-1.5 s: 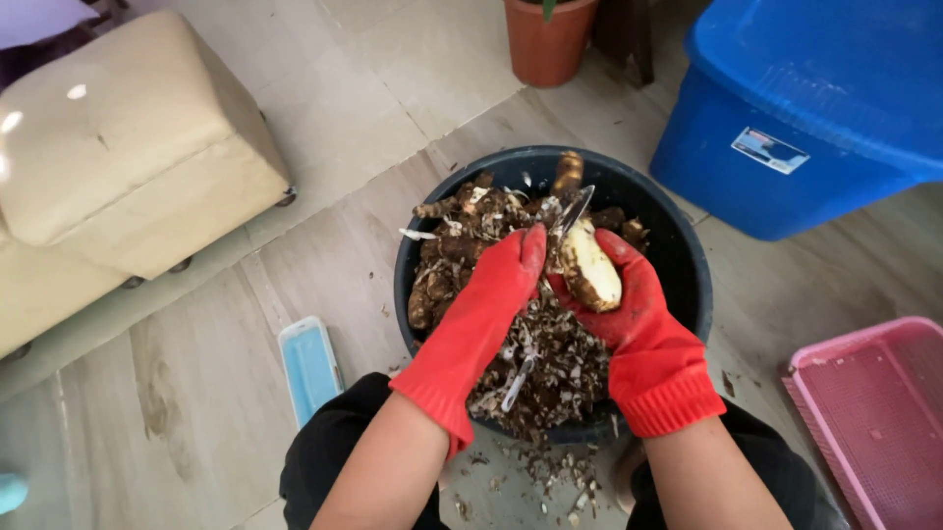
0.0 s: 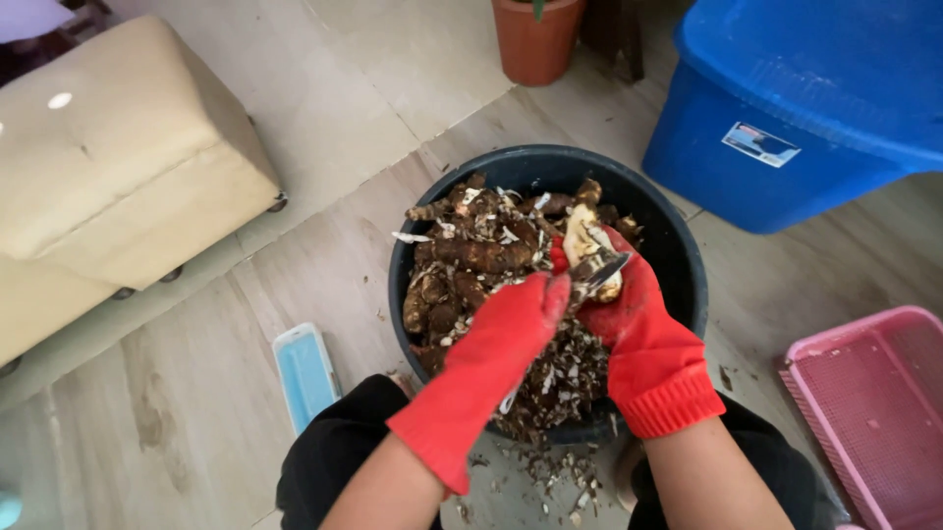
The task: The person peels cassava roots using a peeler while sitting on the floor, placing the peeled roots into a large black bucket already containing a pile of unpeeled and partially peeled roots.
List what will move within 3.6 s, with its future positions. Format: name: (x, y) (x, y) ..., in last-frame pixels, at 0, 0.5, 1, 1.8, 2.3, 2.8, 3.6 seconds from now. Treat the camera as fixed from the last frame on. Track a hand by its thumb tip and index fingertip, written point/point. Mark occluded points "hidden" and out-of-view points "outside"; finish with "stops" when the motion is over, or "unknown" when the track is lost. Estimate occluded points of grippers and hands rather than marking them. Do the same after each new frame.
partly peeled cassava root: (591, 253) (594, 255) (603, 259) (599, 259) (611, 261) (594, 264) (595, 263)
metal peeler: (597, 275) (583, 255) (586, 249) (602, 279) (595, 268) (589, 259) (569, 240)
left hand: (566, 289)/(549, 289) (559, 261)/(554, 274) (575, 267)/(577, 289) (577, 291)/(562, 291) (574, 284)/(554, 288) (560, 276)/(548, 274) (550, 271)/(558, 293)
right hand: (598, 238)/(561, 229) (620, 223)/(591, 231) (626, 232)/(598, 237) (620, 227)/(595, 234) (615, 234)/(597, 242) (605, 232)/(577, 240) (603, 228)/(581, 234)

